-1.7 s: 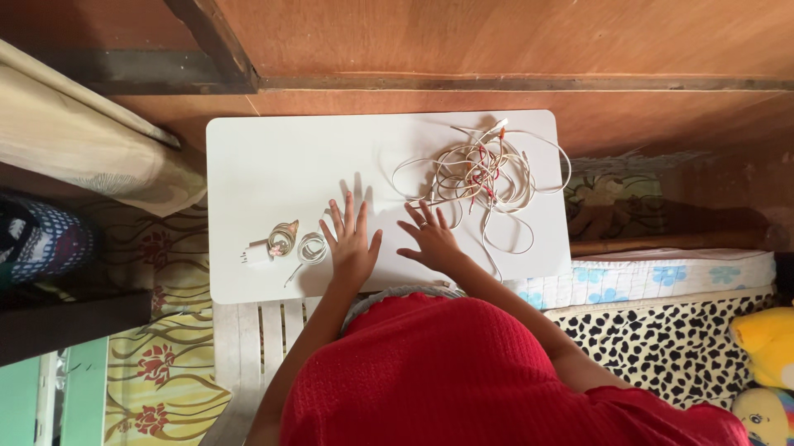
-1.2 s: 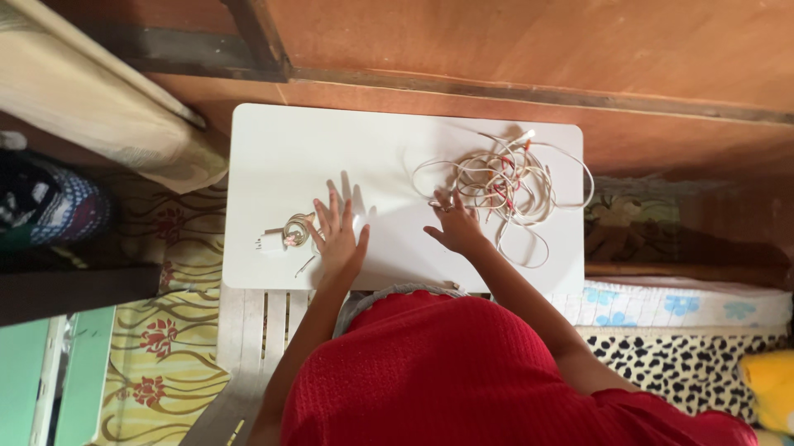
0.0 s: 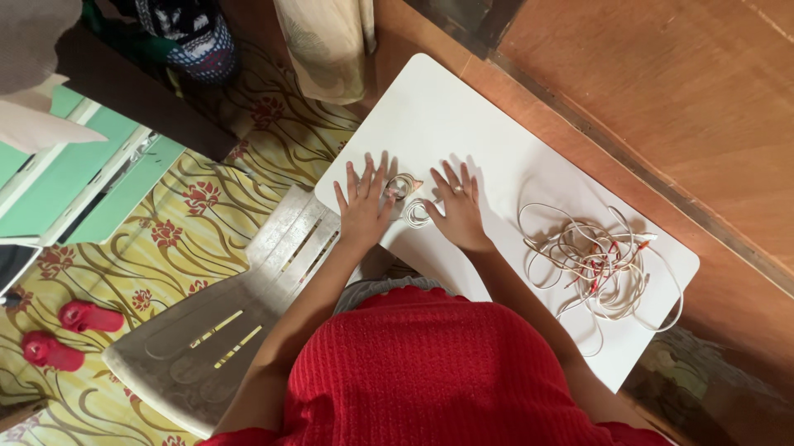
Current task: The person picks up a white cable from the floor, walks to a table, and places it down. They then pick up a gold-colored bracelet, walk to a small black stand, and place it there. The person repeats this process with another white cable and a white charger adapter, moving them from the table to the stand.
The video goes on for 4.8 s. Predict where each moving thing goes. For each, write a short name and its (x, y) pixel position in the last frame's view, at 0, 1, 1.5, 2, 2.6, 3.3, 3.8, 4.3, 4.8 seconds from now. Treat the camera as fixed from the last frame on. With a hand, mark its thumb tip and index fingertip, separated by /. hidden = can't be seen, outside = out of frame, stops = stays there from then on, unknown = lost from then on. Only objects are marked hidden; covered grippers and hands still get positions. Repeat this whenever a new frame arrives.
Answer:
white charger with coiled gold cable: (392, 186) (392, 188) (395, 183) (392, 197) (402, 246) (368, 357) outside outside outside
left hand: (392, 197)/(379, 164) (375, 181)/(376, 181) (381, 173)/(396, 178) (377, 188)/(380, 188) (384, 241)/(387, 232) (329, 377)/(344, 350) outside outside outside
right hand: (425, 202)/(432, 172) (405, 181)/(404, 175) (416, 178)/(415, 168) (427, 190)/(414, 188) (428, 225)/(409, 214) (382, 324)/(358, 321) outside outside outside

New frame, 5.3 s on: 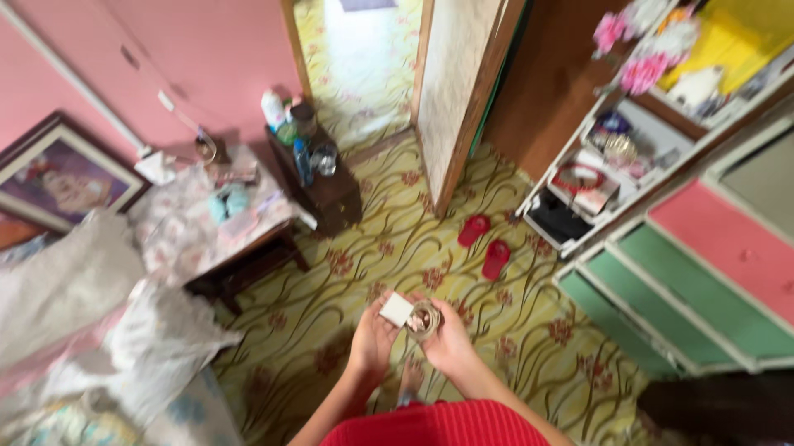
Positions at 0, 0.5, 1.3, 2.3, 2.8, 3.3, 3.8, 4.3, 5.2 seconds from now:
white charger with coiled gold cable: (411, 315) (438, 248) (405, 132) (397, 33) (392, 14) outside outside outside outside
left hand: (375, 305)/(392, 293) (410, 241)/(421, 235) (384, 125)/(393, 124) (381, 22)/(386, 24) outside/(383, 2) outside outside outside outside
right hand: (435, 301)/(415, 297) (459, 235)/(440, 233) (415, 128)/(407, 123) (409, 31)/(400, 29) (403, 15)/(395, 14) outside outside outside outside

